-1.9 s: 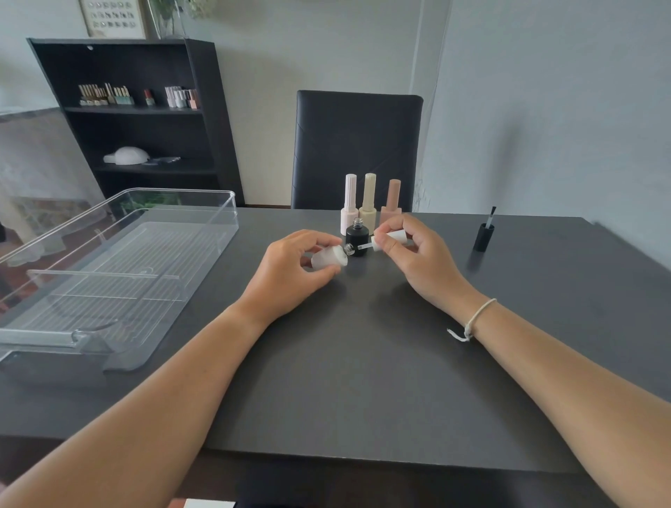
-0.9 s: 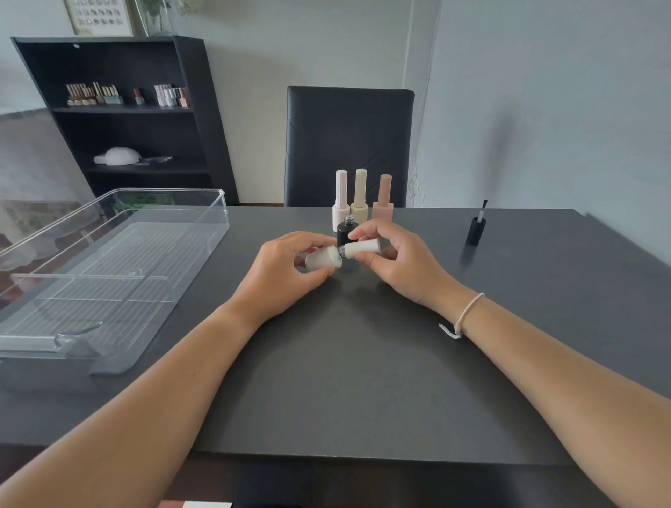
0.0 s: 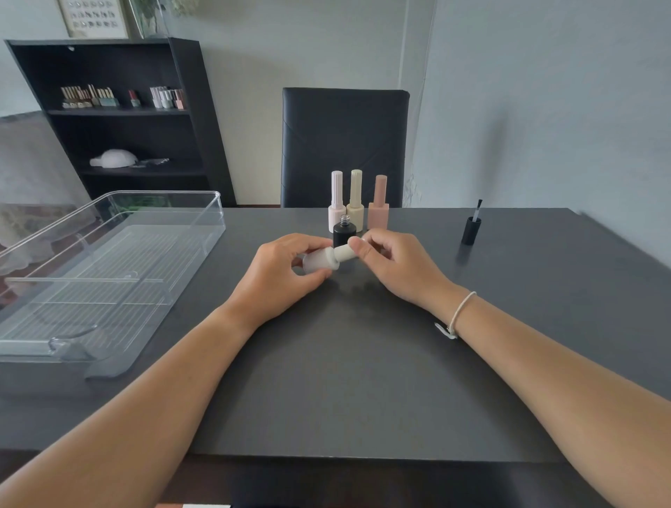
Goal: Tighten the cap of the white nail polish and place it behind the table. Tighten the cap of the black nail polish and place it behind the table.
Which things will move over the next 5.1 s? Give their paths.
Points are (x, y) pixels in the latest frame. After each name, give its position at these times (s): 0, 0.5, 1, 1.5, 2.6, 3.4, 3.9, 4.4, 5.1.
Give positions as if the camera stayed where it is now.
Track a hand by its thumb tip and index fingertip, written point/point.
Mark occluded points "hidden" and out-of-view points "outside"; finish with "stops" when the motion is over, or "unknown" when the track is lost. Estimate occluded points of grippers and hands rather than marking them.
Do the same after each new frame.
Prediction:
white nail polish bottle: (319, 260) (318, 259) (319, 259) (319, 259) (324, 257) (403, 213) (396, 214) (406, 208) (406, 208)
white brush cap: (346, 251) (349, 247) (349, 249) (346, 249) (348, 246) (407, 197) (404, 198) (407, 193) (407, 193)
left hand: (327, 271)/(332, 241) (325, 269)/(332, 241) (326, 271)/(332, 241) (326, 270)/(333, 241) (330, 270)/(334, 239) (353, 238)/(336, 206) (348, 241)/(341, 218) (347, 241)/(339, 219) (352, 243)/(349, 218)
right hand: (350, 241)/(359, 257) (352, 247)/(358, 245) (355, 243)/(361, 243) (356, 238)/(367, 252) (354, 241)/(361, 245) (408, 182)/(407, 186) (408, 180)/(411, 175) (497, 188)/(504, 187) (461, 227)/(463, 224)

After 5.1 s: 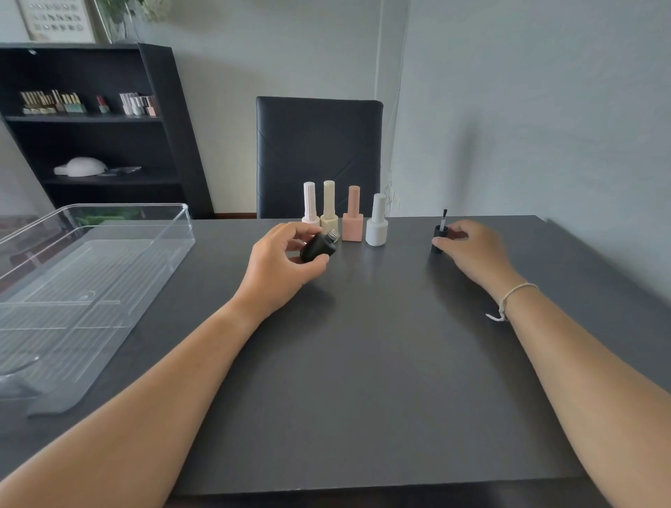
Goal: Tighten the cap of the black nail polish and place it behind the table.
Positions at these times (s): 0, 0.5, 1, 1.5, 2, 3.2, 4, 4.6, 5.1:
black nail polish bottle: (319, 248) (320, 249) (317, 250) (320, 252) (324, 258) (329, 263) stops
black brush cap: (439, 236) (371, 229) (380, 234) (379, 239) (376, 241) (360, 250) (357, 252) stops
left hand: (324, 255)/(321, 231) (325, 257)/(326, 229) (323, 259)/(323, 234) (327, 264)/(328, 237) (330, 269)/(334, 243) (334, 273)/(342, 247) stops
right hand: (433, 236)/(435, 234) (369, 234)/(359, 222) (373, 239)/(361, 232) (372, 245)/(359, 236) (371, 247)/(353, 237) (357, 254)/(357, 248) (354, 250)/(367, 263) (357, 246)/(371, 262) (357, 250)/(366, 256)

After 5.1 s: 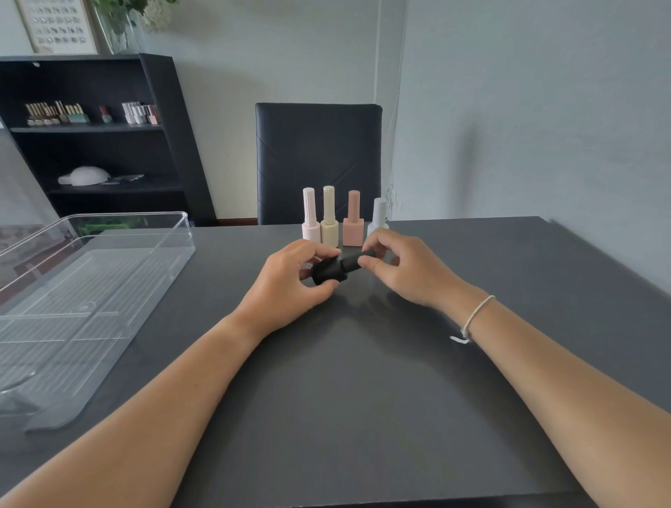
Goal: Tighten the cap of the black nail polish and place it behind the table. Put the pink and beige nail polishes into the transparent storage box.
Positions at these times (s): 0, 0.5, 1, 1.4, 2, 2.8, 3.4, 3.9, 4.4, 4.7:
black nail polish bottle: (328, 270) (329, 270) (376, 242) (399, 237) (395, 236) stops
black brush cap: (355, 261) (353, 260) (393, 223) (407, 214) (399, 211) stops
pale pink round nail polish: (310, 218) (310, 218) (310, 218) (310, 218) (310, 218) (310, 218) (300, 220) (204, 177) (84, 207) (106, 228)
beige nail polish: (329, 219) (329, 219) (329, 219) (329, 219) (329, 219) (329, 219) (323, 221) (264, 197) (139, 200) (151, 229)
left hand: (333, 282)/(343, 255) (334, 281)/(343, 255) (344, 280)/(344, 245) (346, 289)/(345, 266) (346, 291)/(344, 275) (311, 193)/(306, 173) (305, 194)/(308, 188) (214, 137)/(213, 129) (96, 167)/(93, 161) (117, 192)/(117, 187)
right hand: (358, 257)/(367, 262) (359, 254)/(368, 261) (396, 207)/(398, 214) (401, 203)/(408, 206) (393, 200)/(397, 199) (327, 184)/(326, 172) (322, 187)/(322, 185) (260, 157)/(262, 153) (135, 156)/(141, 154) (141, 192)/(144, 190)

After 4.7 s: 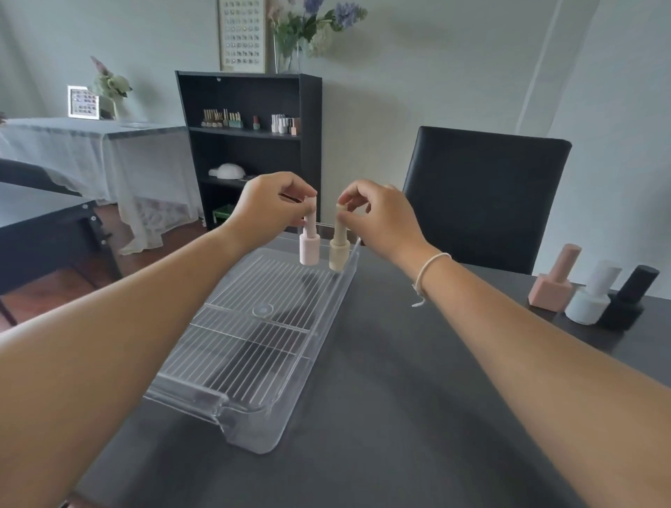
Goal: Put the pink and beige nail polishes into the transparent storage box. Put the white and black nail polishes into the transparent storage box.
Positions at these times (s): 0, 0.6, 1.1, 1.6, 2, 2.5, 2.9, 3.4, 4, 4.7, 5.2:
white nail polish bottle: (587, 306) (587, 306) (587, 306) (587, 306) (587, 306) (590, 306) (595, 306) (575, 250) (251, 238) (273, 252) (281, 249)
white brush cap: (603, 278) (603, 278) (603, 278) (603, 278) (603, 278) (603, 275) (609, 275) (582, 210) (253, 206) (272, 228) (280, 225)
black nail polish bottle: (621, 312) (621, 312) (621, 312) (621, 312) (621, 312) (626, 315) (633, 316) (615, 303) (313, 260) (299, 258) (307, 251)
black brush cap: (639, 283) (639, 283) (639, 283) (639, 283) (639, 283) (633, 282) (644, 283) (624, 265) (317, 222) (301, 231) (306, 224)
pale pink round nail polish: (309, 238) (326, 246) (331, 241) stops
left hand: (313, 201)/(316, 196) (331, 211)/(331, 206) (331, 203)/(334, 185) (516, 191)/(530, 176) (620, 260)/(635, 245) (616, 278)/(634, 268) (631, 273)/(638, 270) (600, 200)/(609, 193) (261, 192)/(264, 187) (275, 216)/(276, 215) (282, 216)/(283, 212)
right hand: (339, 206)/(339, 203) (348, 206)/(349, 204) (371, 219)/(369, 201) (612, 234)/(619, 208) (651, 282)/(670, 258) (639, 284)/(637, 270) (645, 283)/(657, 275) (629, 265)/(645, 253) (311, 215)/(309, 201) (295, 219)/(294, 211) (301, 213)/(300, 209)

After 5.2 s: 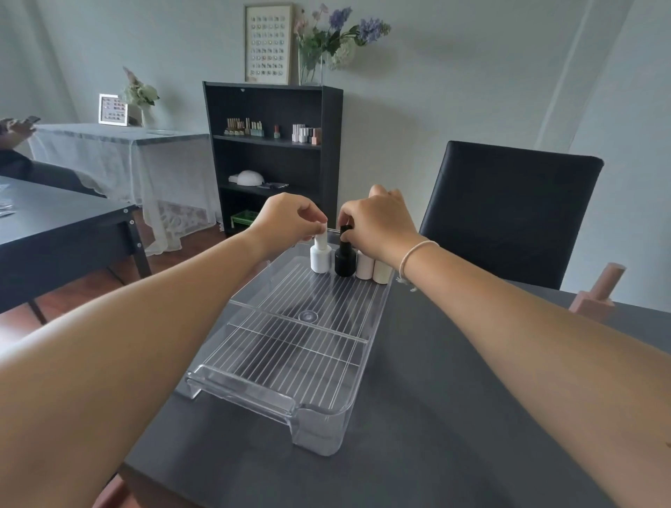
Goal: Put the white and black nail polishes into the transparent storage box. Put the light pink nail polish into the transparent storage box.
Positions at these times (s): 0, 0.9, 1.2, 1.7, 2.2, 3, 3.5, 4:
salmon pink square nail polish: (596, 296) (596, 296) (596, 296) (596, 296) (598, 301) (575, 275) (404, 206) (303, 228)
left hand: (324, 226)/(325, 223) (326, 220)/(328, 217) (347, 190)/(355, 188) (546, 228)/(554, 218) (623, 285)/(630, 258) (584, 242)/(601, 233) (416, 165)/(417, 149) (305, 193)/(308, 180)
right hand: (344, 224)/(342, 220) (351, 209)/(344, 203) (407, 198)/(408, 197) (653, 286)/(644, 278) (633, 337)/(635, 323) (639, 336)/(639, 319) (459, 325)/(456, 287) (385, 297)/(380, 262)

